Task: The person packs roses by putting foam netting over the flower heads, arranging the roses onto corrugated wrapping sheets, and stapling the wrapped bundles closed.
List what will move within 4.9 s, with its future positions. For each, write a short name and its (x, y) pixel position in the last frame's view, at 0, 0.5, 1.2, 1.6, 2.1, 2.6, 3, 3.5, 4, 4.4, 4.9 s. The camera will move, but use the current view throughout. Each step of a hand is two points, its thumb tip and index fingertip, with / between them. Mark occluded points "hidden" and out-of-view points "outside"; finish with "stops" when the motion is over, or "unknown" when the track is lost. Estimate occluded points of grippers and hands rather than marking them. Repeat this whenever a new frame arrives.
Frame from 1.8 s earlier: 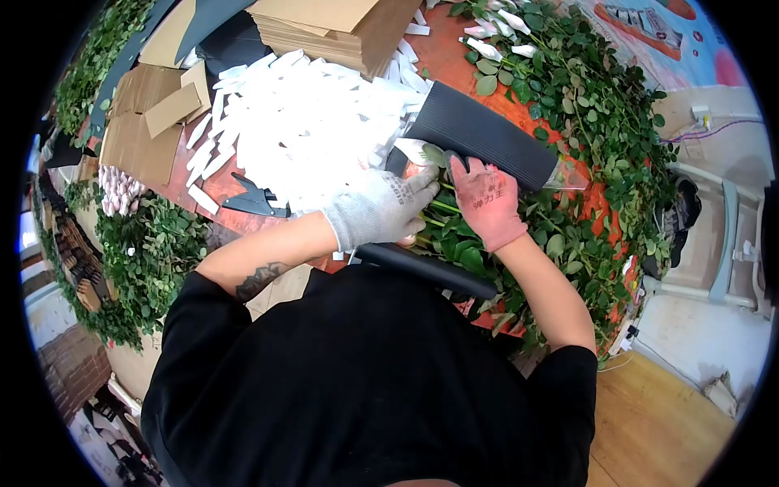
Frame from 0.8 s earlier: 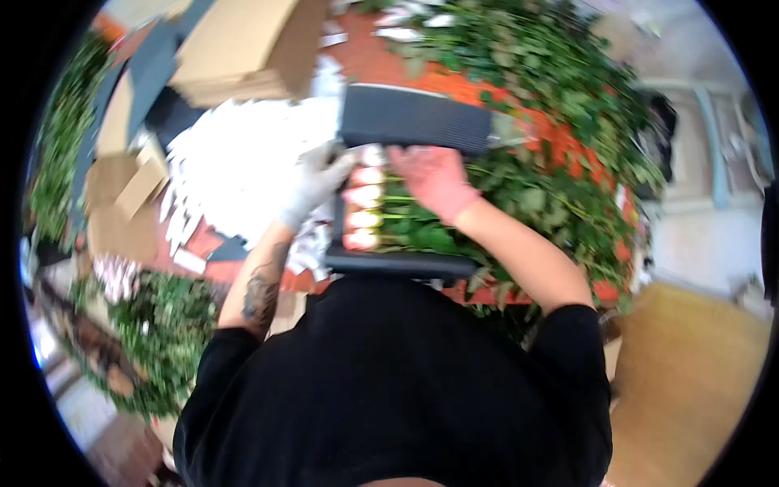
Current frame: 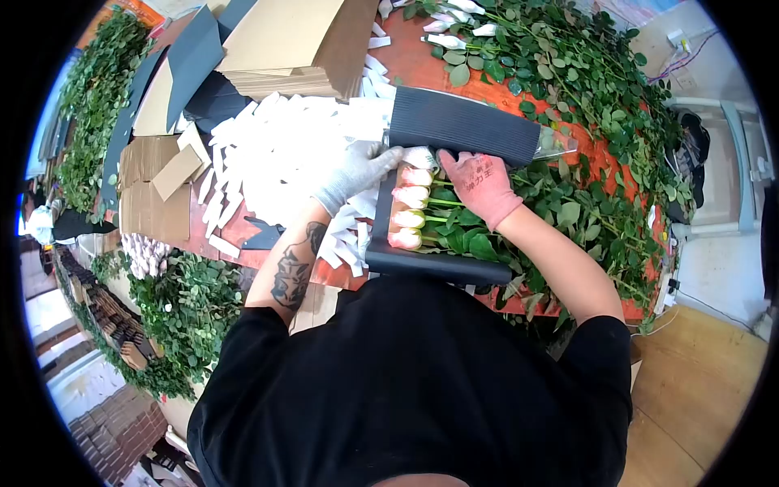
row of pink roses: (436, 203) (434, 204) (434, 201) (422, 202) (419, 180) (409, 195) (427, 195) (429, 196) stops
left hand: (398, 155)/(389, 168) (393, 156)/(390, 166) (421, 224)/(416, 182) (419, 218)/(414, 178) (411, 215)/(404, 179) (387, 197)/(398, 175) (387, 199)/(392, 163) (378, 186)/(387, 166) (401, 182)/(431, 167) (388, 173)/(422, 171) (404, 187)/(420, 171)
right hand: (454, 167)/(443, 152) (457, 170)/(444, 154) (457, 168)/(449, 156) (441, 175)/(440, 158) (446, 169)/(445, 157) (444, 182)/(442, 152) (450, 205)/(455, 176) (455, 195)/(453, 172) (447, 177)/(441, 156) (442, 203)/(445, 190) (440, 212)/(445, 196)

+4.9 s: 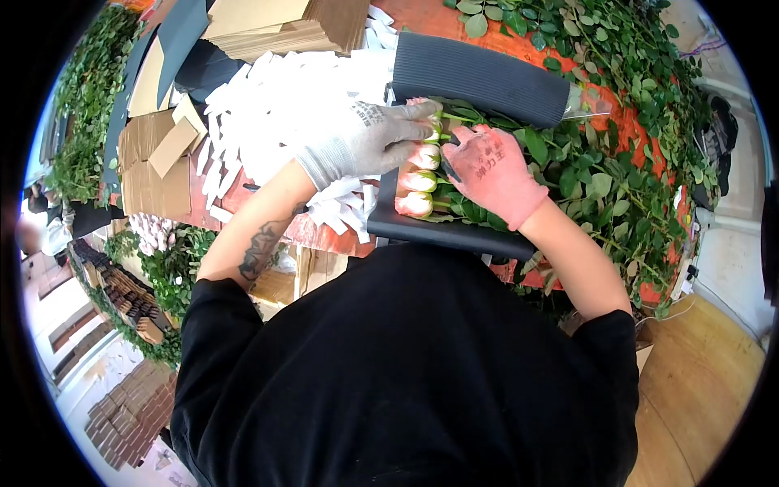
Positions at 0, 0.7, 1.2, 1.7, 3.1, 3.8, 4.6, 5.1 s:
black corrugated wrapping sheet: (475, 80) (475, 80) (475, 80) (435, 250) (408, 256) (456, 158) (451, 156) (450, 162)
row of pink roses: (442, 164) (441, 162) (440, 158) (433, 182) (453, 159) hidden hidden hidden
left hand: (412, 147)/(431, 129) (423, 172)/(430, 133) (416, 183)/(429, 133) (368, 267)/(363, 274) (397, 189)/(403, 115) (400, 148)/(396, 145) (315, 178)/(317, 163) (254, 218)/(246, 193)
right hand: (454, 176)/(460, 158) (447, 191)/(451, 178) (432, 207)/(443, 189) (513, 280)/(510, 226) (484, 297)/(464, 284) (501, 149)/(508, 115) (442, 187)/(447, 137) (448, 183)/(444, 135)

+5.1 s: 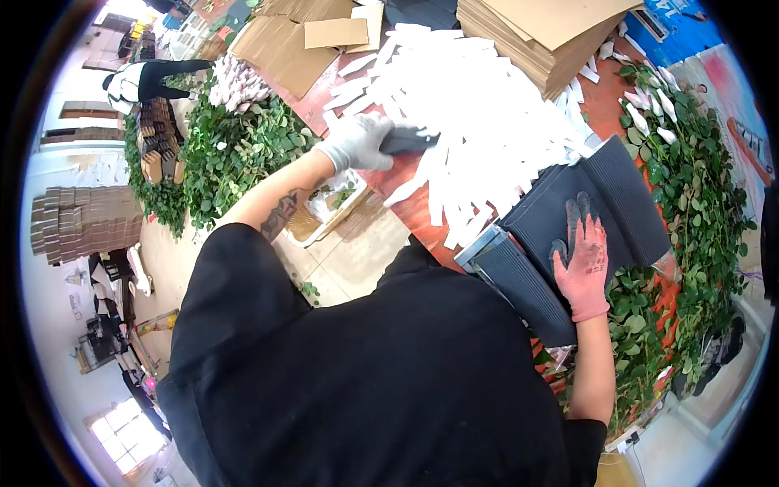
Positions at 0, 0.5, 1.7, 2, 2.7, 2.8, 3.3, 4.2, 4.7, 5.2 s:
black corrugated wrapping sheet: (560, 237) (563, 235) (564, 227) (571, 231) (573, 234) (573, 233) (570, 233) (579, 236) (587, 235) (587, 235)
black plier stapler: (404, 141) (380, 212) (474, 73) (555, 110) (577, 118) (574, 118) (569, 120) (389, 156) (413, 142) (413, 142)
small brown cardboard strip: (336, 33) (336, 33) (336, 33) (336, 33) (336, 33) (336, 33) (336, 33) (336, 33) (345, 28) (401, 74)
left hand: (383, 154)/(390, 128) (384, 225)/(391, 210) (477, 68)/(482, 35) (557, 112)/(557, 77) (581, 127)/(585, 91) (577, 126)/(582, 88) (577, 121)/(580, 91) (429, 184)/(446, 159) (329, 44)/(344, 7) (380, 50)/(378, 24)
right hand: (556, 253)/(579, 219) (554, 251)/(578, 219) (549, 253)/(579, 219) (552, 248)/(577, 210) (551, 244)/(576, 205) (551, 244)/(576, 207) (547, 248)/(571, 214) (518, 237)/(522, 198) (541, 244)/(550, 192) (531, 266)/(546, 215)

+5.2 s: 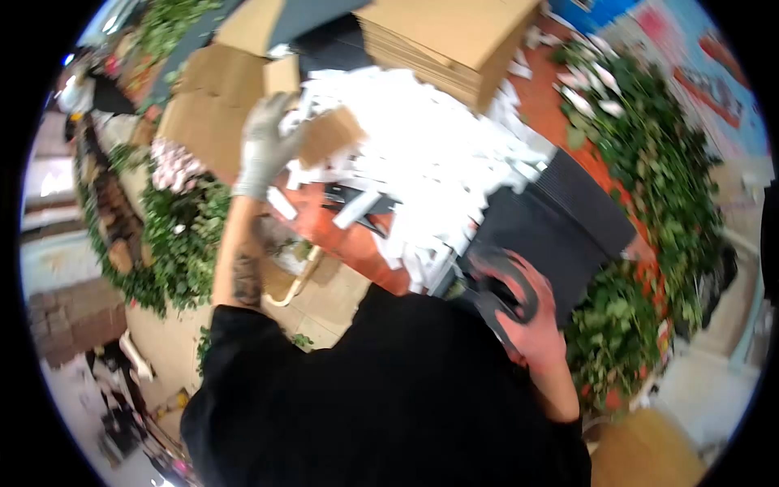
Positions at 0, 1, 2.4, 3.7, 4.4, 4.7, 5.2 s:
black corrugated wrapping sheet: (548, 237) (548, 237) (548, 262) (559, 245) (548, 251) stops
small brown cardboard strip: (326, 136) (483, 278) (547, 270) (532, 250) (526, 257) (514, 257) (519, 257)
bunch of leafy roses with netted heads: hidden hidden hidden hidden (680, 132) (649, 122) (676, 118)
left hand: (298, 121)/(289, 92) (457, 296)/(462, 299) (345, 222)/(337, 201) (502, 317)/(519, 275) (497, 313)/(515, 293) (496, 304)/(511, 291) (504, 304)/(520, 288)
right hand: (493, 312)/(497, 264) (525, 296)/(508, 271) (552, 263)/(550, 277) (553, 260)/(553, 260) (656, 149)/(659, 134) (639, 121)/(640, 101) (682, 126)/(681, 108)

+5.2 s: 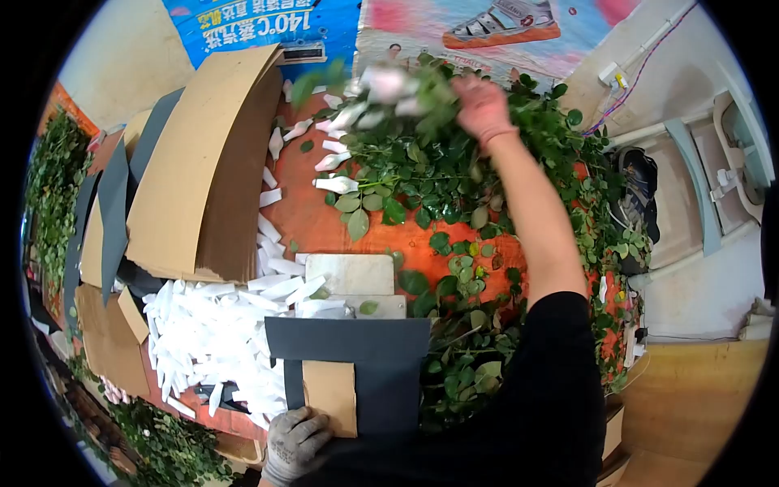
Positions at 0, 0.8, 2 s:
bunch of leafy roses with netted heads: (450, 103) (441, 132) (527, 28)
right hand: (466, 103)/(455, 83) (438, 135)/(440, 102) (518, 36)/(527, 18)

